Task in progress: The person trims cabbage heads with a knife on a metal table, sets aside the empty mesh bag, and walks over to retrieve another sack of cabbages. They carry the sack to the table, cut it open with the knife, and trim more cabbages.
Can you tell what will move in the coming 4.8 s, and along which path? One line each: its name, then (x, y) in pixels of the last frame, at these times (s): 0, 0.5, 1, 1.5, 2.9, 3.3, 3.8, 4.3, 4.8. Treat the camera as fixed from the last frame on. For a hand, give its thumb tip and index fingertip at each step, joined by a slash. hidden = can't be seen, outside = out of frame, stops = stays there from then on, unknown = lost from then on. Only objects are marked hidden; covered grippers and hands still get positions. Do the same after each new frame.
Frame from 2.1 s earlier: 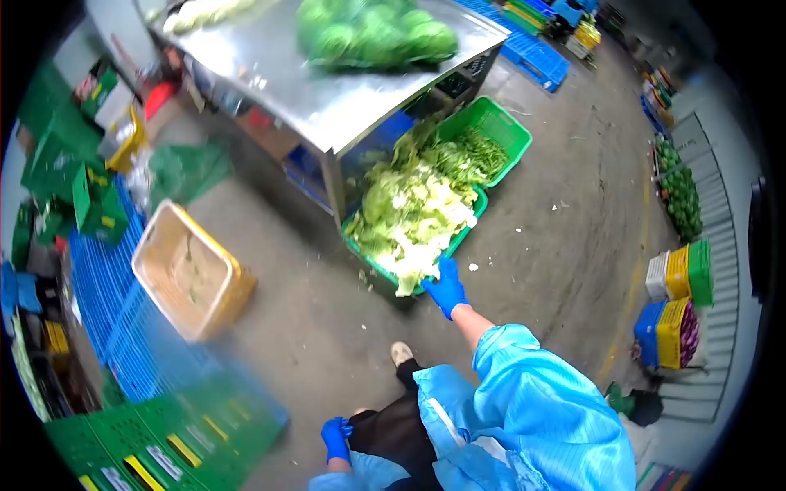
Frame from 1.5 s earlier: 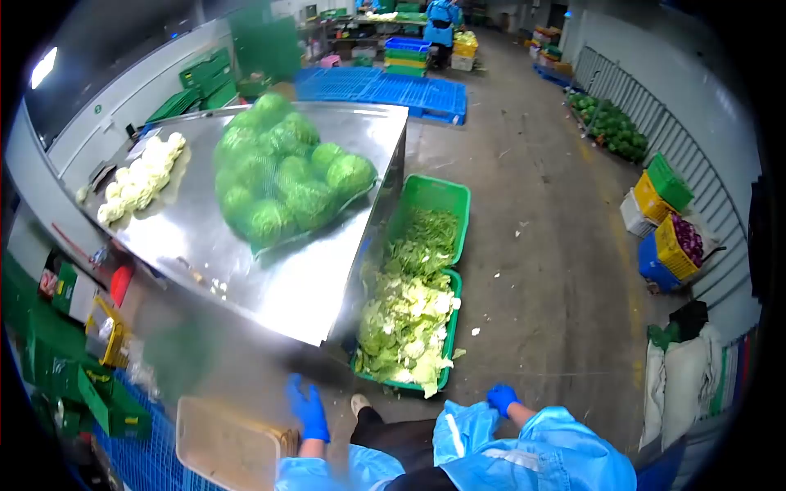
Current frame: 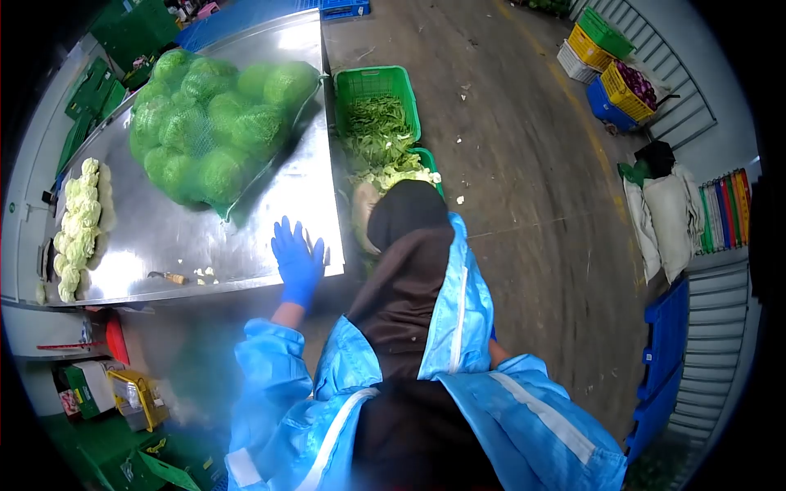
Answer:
left hand: (319, 241)/(297, 223) (318, 249)/(297, 230) (317, 246)/(297, 230) (319, 248)/(300, 232) (314, 246)/(293, 230) (315, 247)/(296, 231) (315, 248)/(299, 233) (311, 249)/(297, 236) (278, 305)/(287, 287)

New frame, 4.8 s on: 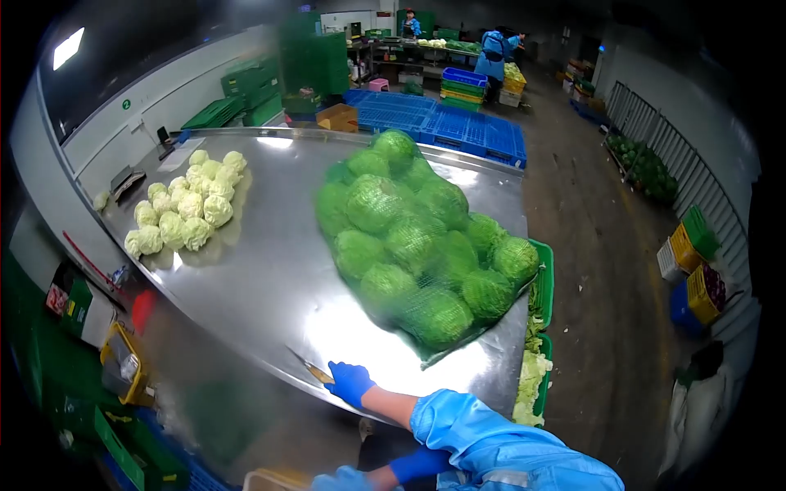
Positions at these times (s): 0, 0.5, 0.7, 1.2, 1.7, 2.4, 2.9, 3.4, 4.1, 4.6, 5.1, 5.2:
wooden-handled knife: (311, 367) (364, 368) (427, 380) (518, 377) (512, 295) (407, 143) (401, 157) (418, 165) (430, 148) (434, 163) (463, 188) (471, 178)
left hand: (457, 458)/(467, 444) (308, 363)/(315, 362) (330, 352)/(322, 346) (366, 375)/(357, 373) (388, 328)/(386, 314) (374, 162)/(374, 152) (373, 160)/(375, 152) (372, 158)/(374, 151) (401, 171)/(396, 168) (402, 174)/(392, 174) (403, 176)/(386, 182) (415, 183)/(398, 188)
right hand: (328, 386)/(333, 369) (368, 380)/(371, 373) (422, 396)/(427, 388) (501, 402)/(499, 395) (506, 328)/(503, 321) (420, 163)/(414, 147) (422, 174)/(412, 166) (437, 179)/(427, 174) (443, 169)/(436, 157) (448, 175)/(436, 174) (482, 205)/(464, 199) (485, 202)/(468, 191)

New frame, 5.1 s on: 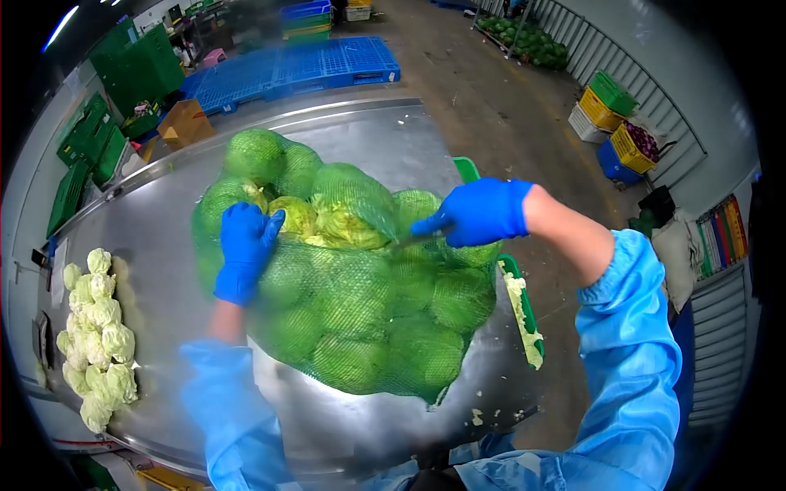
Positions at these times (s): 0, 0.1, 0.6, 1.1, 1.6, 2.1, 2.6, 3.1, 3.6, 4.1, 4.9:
wooden-handled knife: (411, 239) (417, 216) (450, 243) (494, 301) (519, 345) (525, 364) (522, 344) (471, 305) (463, 246) (490, 264) (498, 374)
green mesh sack of cabbages: (344, 273) (343, 268) (344, 275) (352, 277) (356, 279) (353, 274) (352, 278) (352, 272) (351, 251) (354, 250) (359, 247)
large round cabbage head: hidden hidden hidden hidden (424, 353) (424, 353) (424, 353) (424, 358) (431, 316) (440, 325) (457, 344)
green cabbage head: hidden hidden hidden hidden (463, 310) (463, 310) (463, 310) (452, 304) (459, 243) (463, 249) (463, 260)
left hand: (285, 216)/(266, 236) (311, 227)/(288, 241) (423, 304)/(382, 305) (454, 345)/(420, 341) (454, 395)/(431, 391) (415, 409)/(403, 406) (378, 415)/(367, 401) (344, 366)/(339, 383) (341, 336)/(347, 360) (351, 341)/(349, 359) (365, 362)/(358, 374)
right hand: (443, 239)/(403, 229) (445, 232)/(407, 215) (480, 262)/(448, 241) (521, 321)/(494, 300) (550, 359)/(532, 344) (533, 382)/(530, 360) (523, 365)/(511, 359) (462, 330)/(459, 338) (450, 267)/(452, 274) (475, 293)/(469, 297) (489, 396)/(483, 401)

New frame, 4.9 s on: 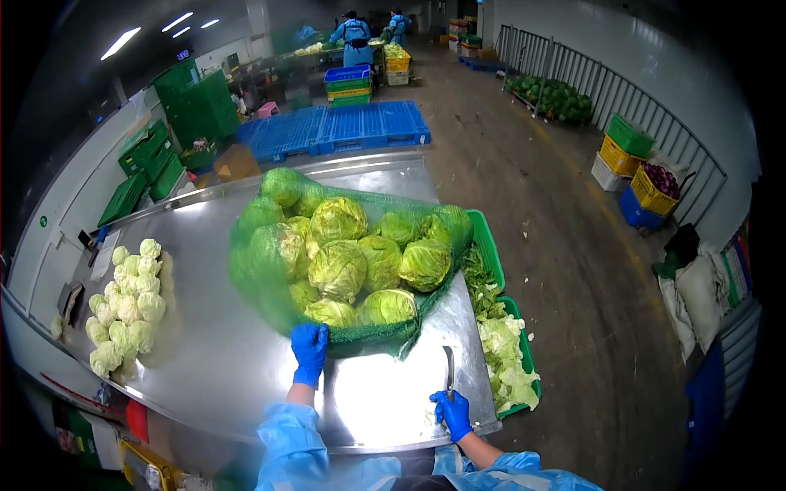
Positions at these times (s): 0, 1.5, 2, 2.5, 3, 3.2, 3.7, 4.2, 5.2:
wooden-handled knife: (450, 374) (449, 384) (370, 282) (438, 339) (447, 369) (458, 379) (445, 409) (448, 409) (479, 381)
green mesh sack of cabbages: (348, 258) (351, 275) (346, 270) (356, 277) stops
large round cabbage head: (387, 309) (387, 309) (384, 322) (408, 339) (412, 374) (416, 386) (424, 387) (431, 369) (442, 379)
left hand: (325, 327)/(319, 336) (370, 356)/(372, 343) (384, 363)/(379, 352) (388, 372)/(379, 354) (398, 379)/(379, 364) (409, 407)/(386, 373) (418, 414)/(391, 377) (428, 407)/(400, 368) (435, 393)/(412, 364)
right hand: (438, 394)/(433, 399) (440, 401)/(443, 399) (384, 308)/(391, 290) (431, 356)/(435, 342) (435, 394)/(441, 380) (447, 401)/(452, 393) (444, 418)/(448, 411) (450, 417)/(453, 408) (475, 392)/(475, 375)

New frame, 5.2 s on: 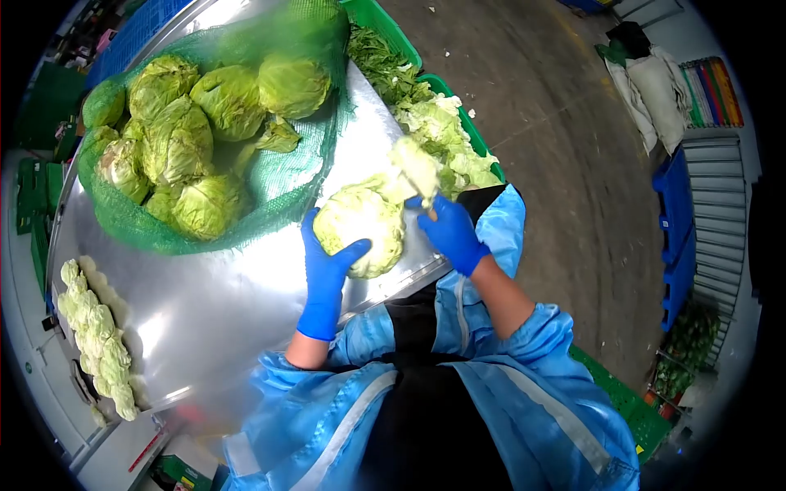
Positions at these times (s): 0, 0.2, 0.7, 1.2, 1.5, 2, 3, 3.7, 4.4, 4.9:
wooden-handled knife: (424, 200) (425, 173) (377, 211) (358, 203) (348, 199) (377, 145) (376, 244) (366, 194) (356, 223) (364, 170)
large round cabbage head: (360, 230) (338, 242) (345, 239) (335, 233) (345, 214) (355, 228) (326, 241) (335, 231) (351, 230) (356, 245)
bunch of outer cabbage leaves: (411, 169) (402, 167) (441, 177) (405, 205) (401, 181) (399, 204) (384, 159) (384, 159) (384, 159) (365, 202)
left hand: (365, 245)/(321, 211) (332, 262)/(309, 221) (337, 250)/(318, 191) (361, 262)/(293, 210) (369, 241)/(293, 191) (378, 260)/(313, 206) (353, 271)/(279, 240) (348, 266)/(286, 212) (374, 257)/(305, 211) (380, 268)/(313, 224)
right hand: (423, 218)/(415, 192) (419, 192)/(414, 180) (364, 225)/(362, 189) (414, 174)/(424, 156) (373, 215)/(375, 165) (368, 163)/(381, 149) (363, 252)/(375, 209) (350, 217)/(349, 185) (381, 238)/(387, 183) (375, 189)/(387, 184)

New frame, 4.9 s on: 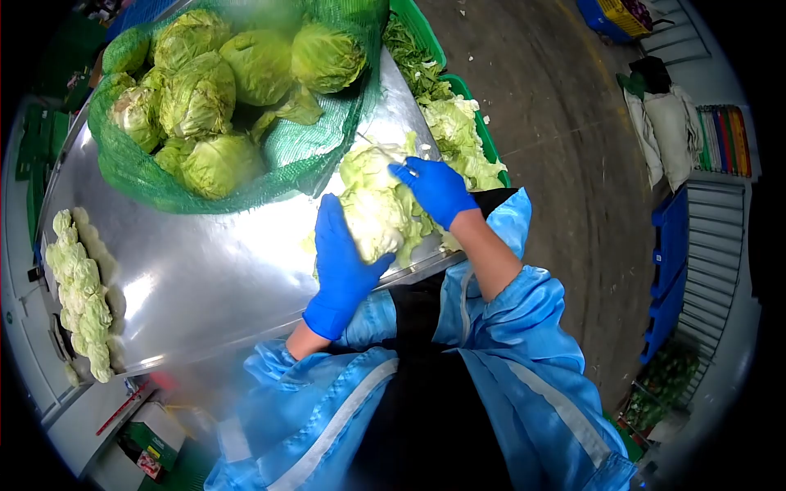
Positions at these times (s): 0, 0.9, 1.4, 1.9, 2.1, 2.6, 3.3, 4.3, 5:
wooden-handled knife: (386, 152) (363, 209) (433, 221) (391, 212) (373, 192) (369, 194) (410, 139) (408, 169) (385, 97)
large round cabbage head: (371, 223) (349, 235) (343, 246) (340, 254) (329, 251) (351, 225) (309, 248) (134, 339) (81, 324)
bunch of outer cabbage leaves: (387, 182) (405, 178) (402, 199) (400, 192) (397, 193) (413, 152) (381, 169) hidden (436, 104)
left hand: (389, 251)/(329, 197) (367, 263)/(307, 208) (353, 281)/(299, 221) (363, 281)/(292, 227) (342, 284)/(284, 221) (348, 270)/(326, 183) (309, 254)/(308, 221) (142, 347)/(140, 333) (274, 91)/(278, 78)
right hand: (395, 172)/(406, 170) (375, 240)/(390, 221) (420, 233)/(420, 220) (379, 227)/(385, 208) (386, 216)/(392, 201) (362, 209)/(362, 176) (409, 174)/(426, 145) (398, 202)/(394, 191) (369, 119)/(365, 99)

